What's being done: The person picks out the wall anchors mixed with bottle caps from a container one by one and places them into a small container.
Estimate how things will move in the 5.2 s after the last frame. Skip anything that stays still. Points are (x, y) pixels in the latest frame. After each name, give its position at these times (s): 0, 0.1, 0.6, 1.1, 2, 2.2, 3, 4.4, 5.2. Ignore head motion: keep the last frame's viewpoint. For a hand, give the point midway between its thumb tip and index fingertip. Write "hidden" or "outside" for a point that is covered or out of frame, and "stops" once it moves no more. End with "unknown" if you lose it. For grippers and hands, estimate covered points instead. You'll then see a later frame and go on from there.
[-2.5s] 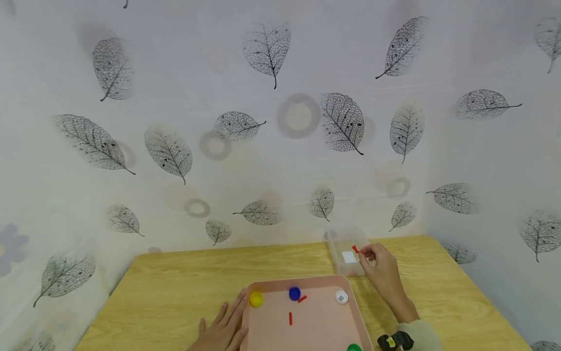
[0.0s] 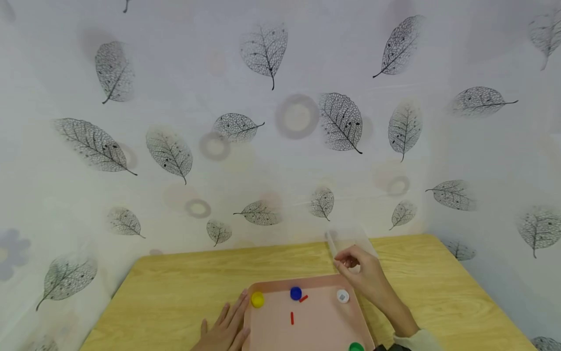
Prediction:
red wall anchor: (304, 298) (304, 298) (304, 298) (304, 298) (304, 297) (303, 300) (304, 297) (344, 252) (351, 245)
right hand: (335, 263) (332, 265) (316, 276) (311, 285) (307, 298) (305, 300) (309, 299) (350, 256) (356, 249)

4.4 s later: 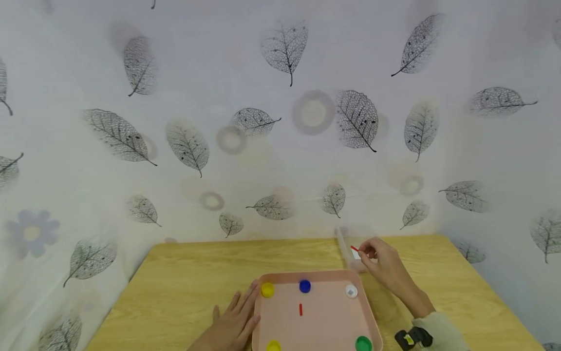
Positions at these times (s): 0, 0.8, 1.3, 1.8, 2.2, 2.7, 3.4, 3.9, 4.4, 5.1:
right hand: (361, 253) (367, 247) (365, 246) (365, 245) (365, 246) (361, 253) (347, 263) (332, 273) (316, 284) (303, 304)

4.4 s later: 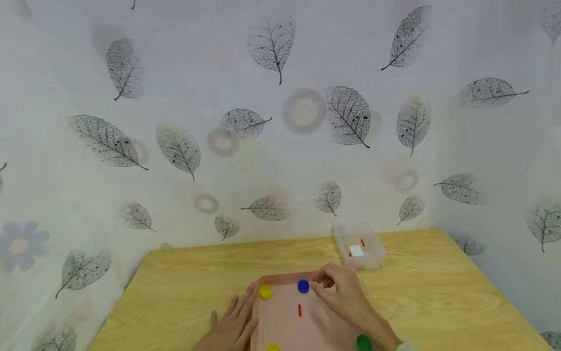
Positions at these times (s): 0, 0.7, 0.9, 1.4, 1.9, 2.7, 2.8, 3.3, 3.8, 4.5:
red wall anchor: (300, 310) (300, 310) (300, 310) (300, 310) (299, 309) (298, 311) (297, 309) (299, 300) (302, 290) (313, 271)
right hand: (312, 284) (301, 305) (302, 308) (301, 311) (300, 313) (300, 313) (299, 313) (302, 303) (305, 294) (317, 276)

